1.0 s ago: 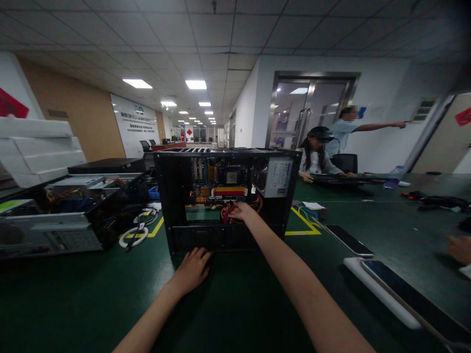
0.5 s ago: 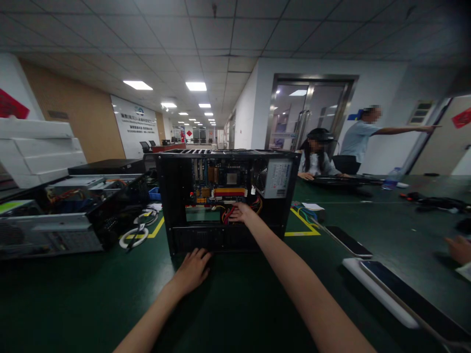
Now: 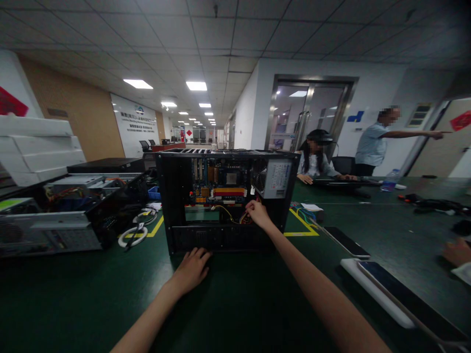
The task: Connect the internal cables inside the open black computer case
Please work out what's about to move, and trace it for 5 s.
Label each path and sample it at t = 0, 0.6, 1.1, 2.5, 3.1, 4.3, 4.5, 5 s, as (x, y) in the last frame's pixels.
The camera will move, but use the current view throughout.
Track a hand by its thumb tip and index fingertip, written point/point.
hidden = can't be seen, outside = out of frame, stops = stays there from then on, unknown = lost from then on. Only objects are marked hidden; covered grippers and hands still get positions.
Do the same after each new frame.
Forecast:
multicolored power cable bundle with connector: (244, 217) (234, 218) hidden (226, 215) stops
right hand: (248, 209)/(246, 209) (231, 214)/(229, 217) (222, 224)/(222, 222) (225, 218)/(225, 215) (232, 206)/(233, 206) stops

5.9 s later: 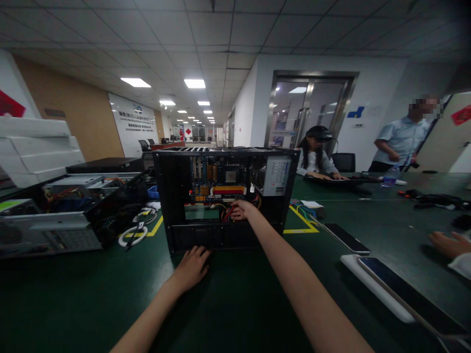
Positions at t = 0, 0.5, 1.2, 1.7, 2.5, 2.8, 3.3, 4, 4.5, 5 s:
multicolored power cable bundle with connector: (227, 213) (241, 217) (235, 217) hidden hidden hidden (227, 213) stops
right hand: (232, 206)/(231, 206) (242, 212)/(241, 210) (238, 218)/(233, 218) (223, 224)/(223, 222) (226, 229)/(224, 229) (228, 229)/(229, 231) (227, 209)/(228, 209) (233, 206)/(232, 205) stops

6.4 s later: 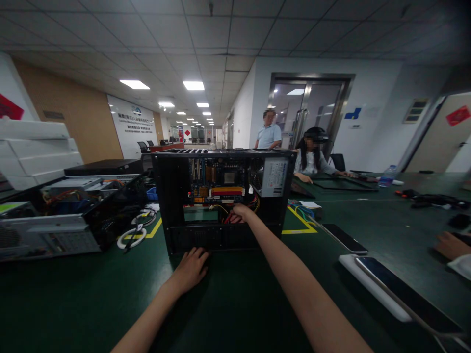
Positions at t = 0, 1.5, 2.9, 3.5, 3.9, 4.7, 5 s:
right hand: (230, 213)/(230, 215) (243, 217)/(240, 216) unknown

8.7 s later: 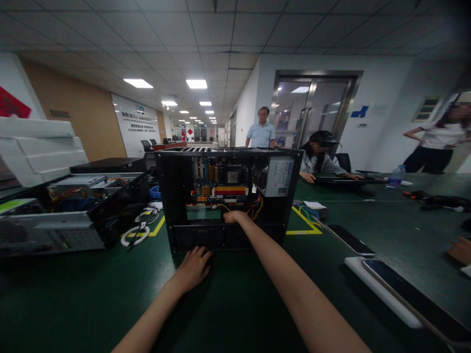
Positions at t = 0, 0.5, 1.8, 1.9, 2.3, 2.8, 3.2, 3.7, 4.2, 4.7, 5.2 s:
right hand: (228, 228)/(226, 227) (227, 229)/(228, 231) (235, 206)/(235, 206) stops

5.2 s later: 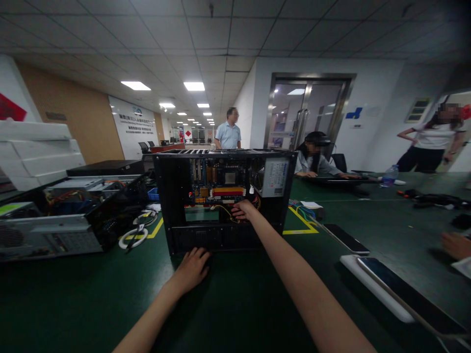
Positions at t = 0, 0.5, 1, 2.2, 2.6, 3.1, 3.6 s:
multicolored power cable bundle with connector: (235, 215) (243, 216) (228, 218) hidden (223, 217) (225, 212) (226, 213)
right hand: (235, 205)/(234, 206) (246, 207)/(243, 207) (227, 217)/(223, 219) (225, 230)/(224, 230) (226, 226)/(226, 227) (228, 204)/(230, 204) (233, 206)/(233, 207)

